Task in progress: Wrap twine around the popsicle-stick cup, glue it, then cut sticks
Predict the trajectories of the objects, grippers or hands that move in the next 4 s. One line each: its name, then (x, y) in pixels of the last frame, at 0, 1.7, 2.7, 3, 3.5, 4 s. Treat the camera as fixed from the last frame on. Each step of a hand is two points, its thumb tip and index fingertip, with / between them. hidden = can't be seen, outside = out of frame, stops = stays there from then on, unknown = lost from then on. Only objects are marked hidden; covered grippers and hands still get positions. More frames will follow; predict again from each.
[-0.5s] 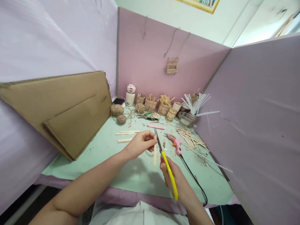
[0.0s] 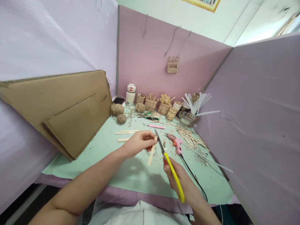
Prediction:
yellow-handled scissors: (167, 159) (180, 175) (173, 164) stops
wooden popsicle stick: (152, 152) (149, 160) (157, 152) (158, 153) stops
left hand: (160, 142)/(157, 142) (160, 157)/(163, 157) (162, 146)/(161, 146) (163, 147)/(161, 147) stops
right hand: (163, 162)/(167, 172) (178, 181)/(181, 191) (170, 172)/(177, 172) (169, 172)/(176, 169) (169, 173)/(176, 171) (171, 173)/(178, 175)

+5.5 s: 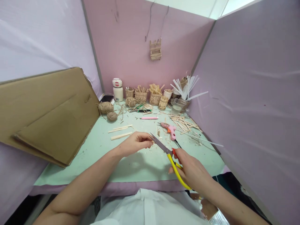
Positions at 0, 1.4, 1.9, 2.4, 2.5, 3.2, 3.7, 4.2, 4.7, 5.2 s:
yellow-handled scissors: (171, 157) (175, 155) (175, 154) (171, 153) (171, 153) (165, 151) (164, 152) stops
left hand: (153, 144)/(156, 145) (155, 145)/(156, 146) (153, 141)/(154, 143) (153, 139)/(153, 140) (154, 139)/(153, 140) (153, 136)/(152, 137) (153, 136)/(153, 139) (153, 137)/(154, 140) (154, 137)/(154, 140) (154, 138)/(153, 142)
right hand: (171, 164)/(175, 161) (176, 162)/(182, 163) (172, 160)/(178, 162) (167, 158)/(172, 159) (167, 158)/(172, 159) (163, 158)/(169, 157) (161, 157)/(166, 154) (160, 159)/(166, 154) (161, 158)/(167, 157) (165, 159)/(171, 161)

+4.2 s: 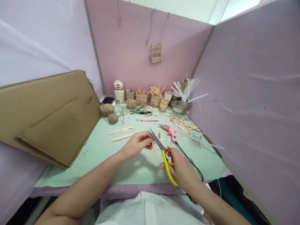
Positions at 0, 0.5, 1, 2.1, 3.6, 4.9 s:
yellow-handled scissors: (165, 154) (165, 155) (166, 156) (167, 156) (170, 156) (159, 163)
wooden popsicle stick: (154, 147) (154, 148) (153, 146) (151, 150) (149, 148) (127, 148)
left hand: (154, 139)/(155, 142) (155, 139)/(155, 142) (156, 140)/(154, 144) (155, 141)/(155, 145) (154, 139)/(153, 140) (125, 131)/(126, 132)
right hand: (161, 161)/(167, 156) (163, 160)/(169, 159) (166, 161)/(172, 163) (167, 162)/(171, 159) (168, 161)/(173, 163) (158, 172)/(165, 171)

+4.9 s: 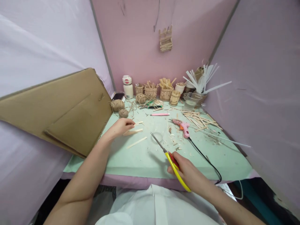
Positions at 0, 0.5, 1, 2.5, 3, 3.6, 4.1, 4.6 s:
wooden popsicle stick: (137, 142) (137, 142) (137, 142) (139, 143) (135, 131) stops
left hand: (134, 126)/(135, 126) (137, 129)/(138, 129) (137, 129)/(137, 130) (135, 143)/(136, 145) (132, 131)/(133, 132) (129, 127)/(130, 128) (132, 133)/(133, 133) (131, 132)/(133, 133)

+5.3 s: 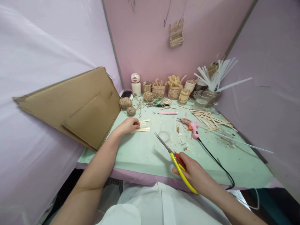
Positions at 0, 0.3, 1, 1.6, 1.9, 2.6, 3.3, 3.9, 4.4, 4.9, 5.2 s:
yellow-handled scissors: (175, 159) (174, 159) (173, 159) (174, 158) (178, 158) (181, 156) (180, 159) (179, 160) stops
wooden popsicle stick: (143, 121) (143, 121) (143, 113) (142, 104) (142, 131) (163, 145) (167, 152) (167, 152) (167, 153) stops
left hand: (139, 126)/(139, 127) (135, 118)/(137, 119) unknown
right hand: (174, 167)/(182, 167) (173, 167)/(181, 167) (172, 168)/(180, 167) (173, 167)/(180, 166) (177, 166)/(184, 167) (179, 165)/(184, 165) (180, 170)/(185, 166) (179, 171)/(183, 164) (178, 171)/(182, 165) (179, 171)/(184, 168) (181, 172)/(184, 169)

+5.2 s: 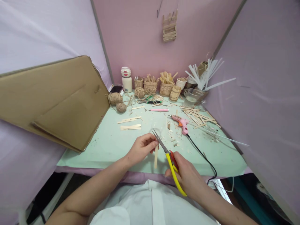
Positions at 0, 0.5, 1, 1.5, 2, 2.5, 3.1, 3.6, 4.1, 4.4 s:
yellow-handled scissors: (170, 159) (173, 160) (175, 162) (176, 163) (176, 163) (177, 164) (181, 168) (182, 171) (183, 156) (181, 158)
wooden popsicle stick: (156, 154) (153, 156) (150, 156) (149, 157) (149, 158) (148, 158) (145, 156) (143, 154) (158, 146) (156, 148)
left hand: (160, 141)/(157, 144) (160, 143)/(158, 145) (161, 143)/(160, 146) (161, 144)/(161, 147) (162, 145)/(162, 149) (162, 146)/(163, 150) (160, 152)/(162, 155) (157, 154)/(159, 157) (166, 142)/(165, 146) (165, 138)/(166, 143)
right hand: (171, 169)/(174, 166) (174, 170)/(178, 170) (172, 173)/(179, 174) (172, 173)/(181, 176) (173, 175)/(178, 175) (175, 175)/(183, 178) (180, 179)/(186, 182) (185, 182)/(189, 186) (179, 164)/(182, 167) (177, 166)/(182, 168)

